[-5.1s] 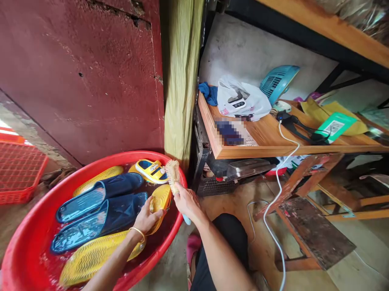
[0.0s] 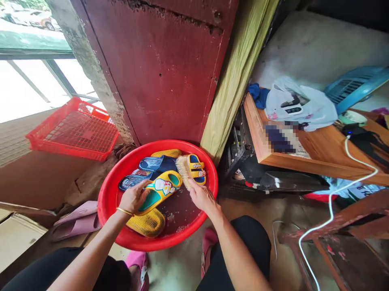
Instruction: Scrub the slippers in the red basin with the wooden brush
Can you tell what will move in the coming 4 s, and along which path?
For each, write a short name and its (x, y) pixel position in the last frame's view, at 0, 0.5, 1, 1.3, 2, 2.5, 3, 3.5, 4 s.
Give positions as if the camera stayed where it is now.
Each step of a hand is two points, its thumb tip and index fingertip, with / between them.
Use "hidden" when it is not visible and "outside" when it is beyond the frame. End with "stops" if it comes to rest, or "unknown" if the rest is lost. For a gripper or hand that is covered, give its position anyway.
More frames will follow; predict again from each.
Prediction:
wooden scrub brush: (185, 173) (187, 176) (184, 190) (189, 185) (179, 178) (184, 176) (184, 182) (188, 177) (155, 195)
yellow slipper with teal insole: (158, 192) (130, 176) stops
yellow two-strap slipper with blue insole: (146, 222) (146, 222) (144, 210) (149, 198) (155, 192) (156, 188) (167, 194) (165, 194) (166, 190)
left hand: (148, 191)/(151, 187) (153, 211)/(158, 201) (156, 216)/(162, 209) (150, 201)/(153, 189) (145, 188)/(144, 182) (148, 189)/(146, 182) (162, 199)/(161, 198) (154, 201)/(155, 198) (154, 204)/(153, 197)
right hand: (191, 192)/(187, 180) (194, 193)/(191, 181) (191, 203)/(186, 191) (194, 199)/(191, 187) (183, 198)/(179, 187) (187, 194)/(185, 182) (181, 199)/(184, 186) (185, 194)/(186, 184) (169, 213)/(164, 200)

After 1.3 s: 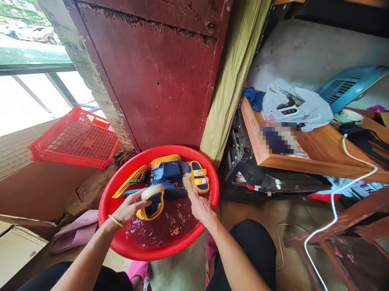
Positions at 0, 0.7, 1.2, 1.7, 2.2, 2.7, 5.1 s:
wooden scrub brush: (191, 188) (180, 181) (185, 178) (186, 184) (190, 180) (157, 199) (164, 225)
yellow two-strap slipper with blue insole: (151, 202) (157, 195) (158, 192) (169, 197) (167, 197) (168, 193) (164, 196)
left hand: (153, 204)/(155, 192) (147, 191)/(146, 186) (150, 193)/(148, 186) (164, 203)/(163, 201) (157, 205)/(157, 202) (156, 207)/(155, 201) (157, 199)/(159, 197)
right hand: (196, 202)/(193, 190) (185, 201)/(181, 190) (189, 196)/(186, 184) (183, 202)/(185, 189) (187, 197)/(188, 187) (171, 217)/(166, 203) (171, 242)/(167, 242)

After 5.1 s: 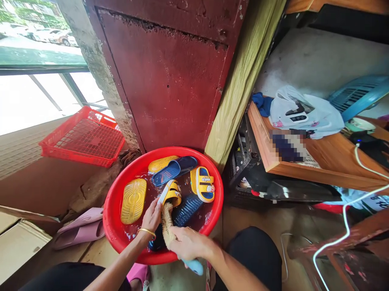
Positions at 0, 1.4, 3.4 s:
wooden scrub brush: (168, 229) (189, 197) (190, 205)
right hand: (174, 247)/(171, 247) (192, 210)/(191, 197) (189, 201)/(186, 198)

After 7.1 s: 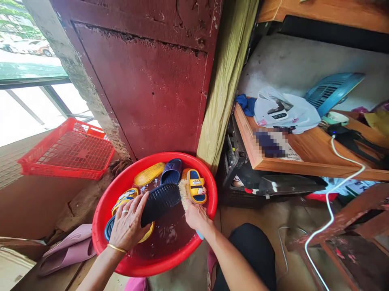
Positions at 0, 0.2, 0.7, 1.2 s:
wooden scrub brush: (185, 196) (185, 198) (185, 200) (160, 220)
dark blue slipper: (157, 204) (156, 199) (157, 200) (152, 215)
left hand: (148, 219)/(146, 193) (152, 214)/(141, 193) (157, 213)/(147, 200) (140, 200)/(151, 202)
right hand: (187, 213)/(186, 199) (189, 213)/(189, 200) (187, 212)/(186, 202) (172, 241)/(165, 229)

